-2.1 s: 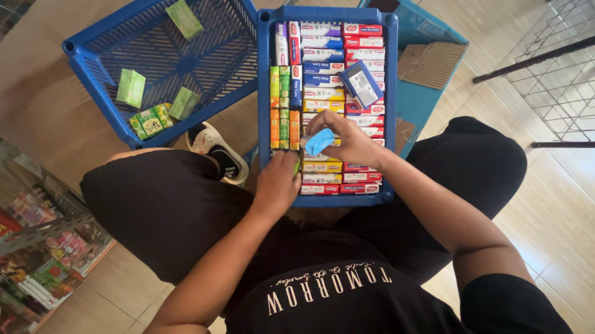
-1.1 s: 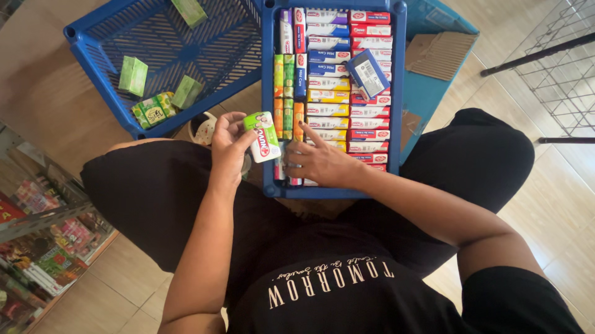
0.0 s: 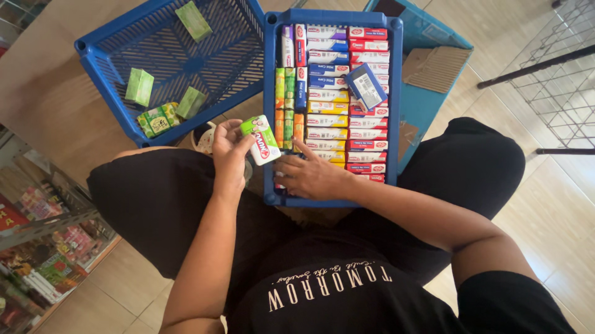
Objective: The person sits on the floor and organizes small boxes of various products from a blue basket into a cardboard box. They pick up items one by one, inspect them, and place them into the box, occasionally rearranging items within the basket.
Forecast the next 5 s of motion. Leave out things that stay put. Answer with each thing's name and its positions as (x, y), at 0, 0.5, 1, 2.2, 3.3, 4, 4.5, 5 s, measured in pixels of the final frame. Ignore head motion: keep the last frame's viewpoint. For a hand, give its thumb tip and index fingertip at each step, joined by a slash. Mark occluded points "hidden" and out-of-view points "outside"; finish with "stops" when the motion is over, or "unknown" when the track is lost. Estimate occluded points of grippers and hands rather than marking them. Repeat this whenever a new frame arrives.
green and white Nuvo soap pack: (260, 140) (260, 139) (261, 139) (271, 72) (276, 37) (281, 40) (281, 39) hidden
left hand: (252, 134)/(239, 121) (252, 135)/(239, 121) (253, 136)/(241, 123) (274, 87)/(263, 83) (278, 50)/(273, 32) (282, 56)/(272, 31) (270, 17)/(262, 36) (276, 14)/(260, 27)
right hand: (291, 194)/(277, 179) (293, 195)/(277, 174) (290, 194)/(279, 177) (329, 130)/(323, 105) (348, 142)/(343, 123) (352, 127)/(350, 108) (355, 126)/(352, 107) (358, 125)/(355, 104)

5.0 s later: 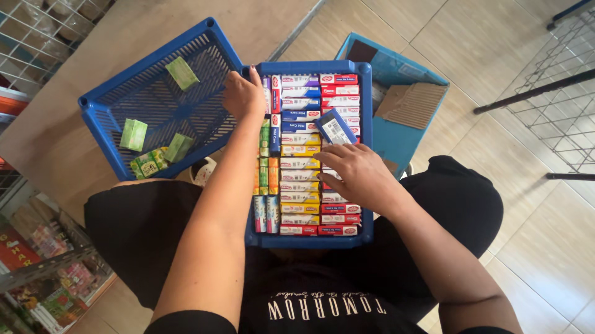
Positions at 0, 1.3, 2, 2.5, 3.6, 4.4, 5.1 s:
blue basket packed with soap boxes: (309, 153) (309, 153) (309, 153) (309, 153) (301, 158) (304, 151) (290, 149)
dark blue soap box: (336, 130) (324, 126) (343, 124) (344, 127) (369, 146) (367, 158) (374, 155)
left hand: (252, 68)/(239, 79) (285, 127)/(267, 102) (289, 141)/(272, 116) (301, 151)/(287, 124) (254, 185)/(234, 165) (254, 174)/(233, 158) (226, 141)/(222, 146)
right hand: (321, 177)/(317, 157) (325, 140)/(333, 112) (339, 138)/(354, 107) (338, 142)/(352, 113) (365, 139)/(357, 134) (352, 173)/(373, 155) (364, 166)/(364, 148)

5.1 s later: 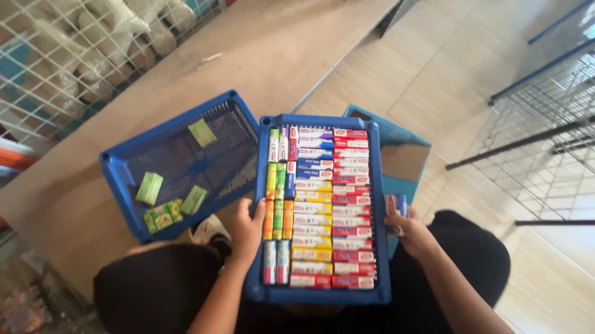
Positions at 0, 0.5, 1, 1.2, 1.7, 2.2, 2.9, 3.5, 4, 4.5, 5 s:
blue basket packed with soap boxes: (319, 206) (286, 68) (287, 49) (288, 48) (289, 36) (271, 35) (278, 91) stops
mostly empty blue basket: (184, 169) (184, 169) (184, 169) (184, 169) (184, 169) (184, 169) (184, 169) (195, 162) (198, 128) (276, 174) (310, 188)
dark blue soap box: (396, 210) (354, 82) (342, 70) (334, 71) (346, 58) (321, 27) (280, 98) (272, 144) (301, 117) (374, 166) (396, 174)
left hand: (263, 199)/(257, 205) (234, 54)/(226, 69) (246, 39)/(229, 47) (255, 42)/(232, 39) (263, 34)/(249, 26) (246, 61)/(246, 65) (237, 134)/(237, 130) (142, 184)/(129, 193) (119, 176)/(121, 183) (202, 190)/(196, 206) (253, 220)/(241, 237)
right hand: (389, 220)/(385, 204) (342, 91)/(343, 87) (328, 78)/(331, 72) (320, 76)/(332, 70) (329, 66)/(343, 59) (317, 43)/(328, 21) (284, 111)/(283, 92) (265, 160)/(270, 141) (291, 137)/(300, 106) (361, 182)/(369, 160) (389, 189)/(399, 167)

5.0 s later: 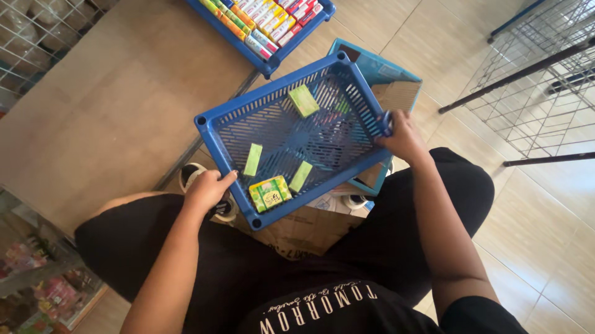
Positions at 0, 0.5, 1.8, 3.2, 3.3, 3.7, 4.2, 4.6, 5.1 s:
mostly empty blue basket: (294, 139) (299, 138) (297, 154) (294, 161) (296, 159) (301, 156) (298, 160) (294, 159) (292, 156)
dark blue soap box: (385, 123) (339, 143) (323, 148) (242, 133) (242, 136) (241, 137) (244, 132) stops
light green soap box: (253, 160) (253, 160) (253, 160) (253, 160) (253, 160) (253, 160) (256, 167) (316, 149) (319, 144)
pair of green and yellow soap packs: (270, 194) (270, 194) (270, 194) (270, 194) (270, 194) (270, 194) (270, 194) (270, 194) (263, 213)
left hand: (235, 173)/(224, 190) (230, 152)/(221, 169) (233, 150)/(211, 138) (244, 148)/(219, 146) (243, 148)/(218, 147) (242, 150)/(221, 149) (241, 144)/(221, 147) (240, 142)/(222, 146) (236, 142)/(217, 137)
right hand: (377, 140)/(389, 116) (336, 161)/(341, 134) (320, 165)/(324, 133) (256, 140)/(244, 128) (256, 141)/(246, 130) (264, 148)/(249, 139) (276, 169)/(265, 158) (324, 151)/(322, 131) (283, 221)/(273, 196)

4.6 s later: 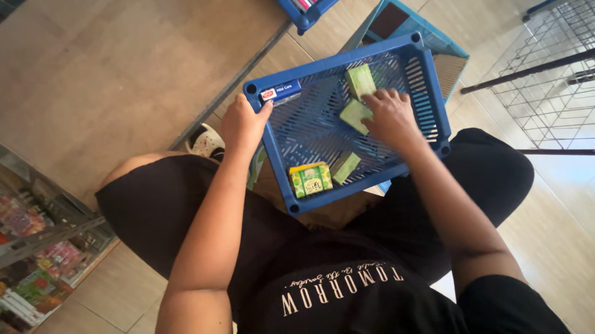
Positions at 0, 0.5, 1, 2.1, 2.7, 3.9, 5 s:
light green soap box: (361, 81) (361, 81) (361, 81) (361, 81) (361, 81) (361, 81) (318, 88)
light green soap box: (356, 116) (357, 111) (357, 111) (357, 111) (351, 110) (361, 84) (321, 100)
light green soap box: (346, 168) (346, 168) (346, 168) (347, 164) (367, 101) (372, 81) (326, 110)
pair of green and yellow soap packs: (311, 180) (304, 180) (285, 129) (282, 106) stops
left hand: (270, 102)/(249, 105) (266, 101)/(244, 94) (266, 102)/(241, 92) (277, 122)/(232, 85) (277, 121)/(232, 85) (279, 123)/(235, 87) (280, 125)/(237, 86)
right hand: (360, 119)/(361, 98) (311, 190)/(301, 163) (300, 138)/(284, 117) (353, 163)/(327, 151) (359, 112)/(361, 96) (366, 84)/(368, 82) (331, 116)/(322, 73)

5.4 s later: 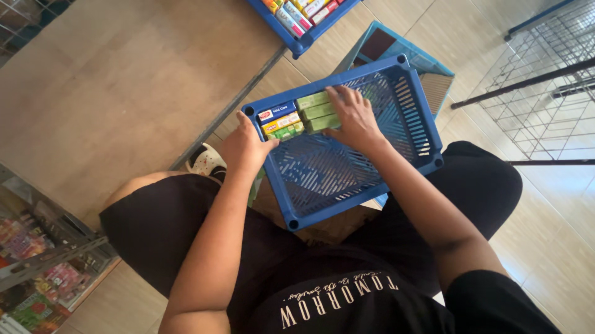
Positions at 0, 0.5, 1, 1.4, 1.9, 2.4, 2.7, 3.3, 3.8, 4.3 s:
mostly empty blue basket: (341, 140) (340, 138) (339, 144) (323, 147) (268, 119) (227, 108) (223, 107) (225, 101) (223, 99) (219, 95)
light green soap box: (313, 100) (310, 99) (179, 79) stops
light green soap box: (318, 112) (313, 110) (186, 88) stops
light green soap box: (322, 123) (317, 122) (195, 97) stops
left hand: (277, 144)/(235, 111) (276, 143)/(234, 111) (273, 143)/(232, 111) (251, 134)/(225, 113) (200, 124)/(154, 115) (180, 139)/(140, 146) (187, 141)/(142, 147) (202, 145)/(154, 147) (202, 144)/(151, 144) (202, 143)/(156, 137)
right hand: (327, 133)/(329, 89) (324, 136)/(333, 90) (412, 134)/(431, 117) (399, 139)/(397, 137) (355, 117)/(350, 116) (295, 78)/(293, 74) (288, 71)/(295, 63) (343, 98)/(347, 87) (330, 147)/(340, 146) (321, 146)/(331, 142)

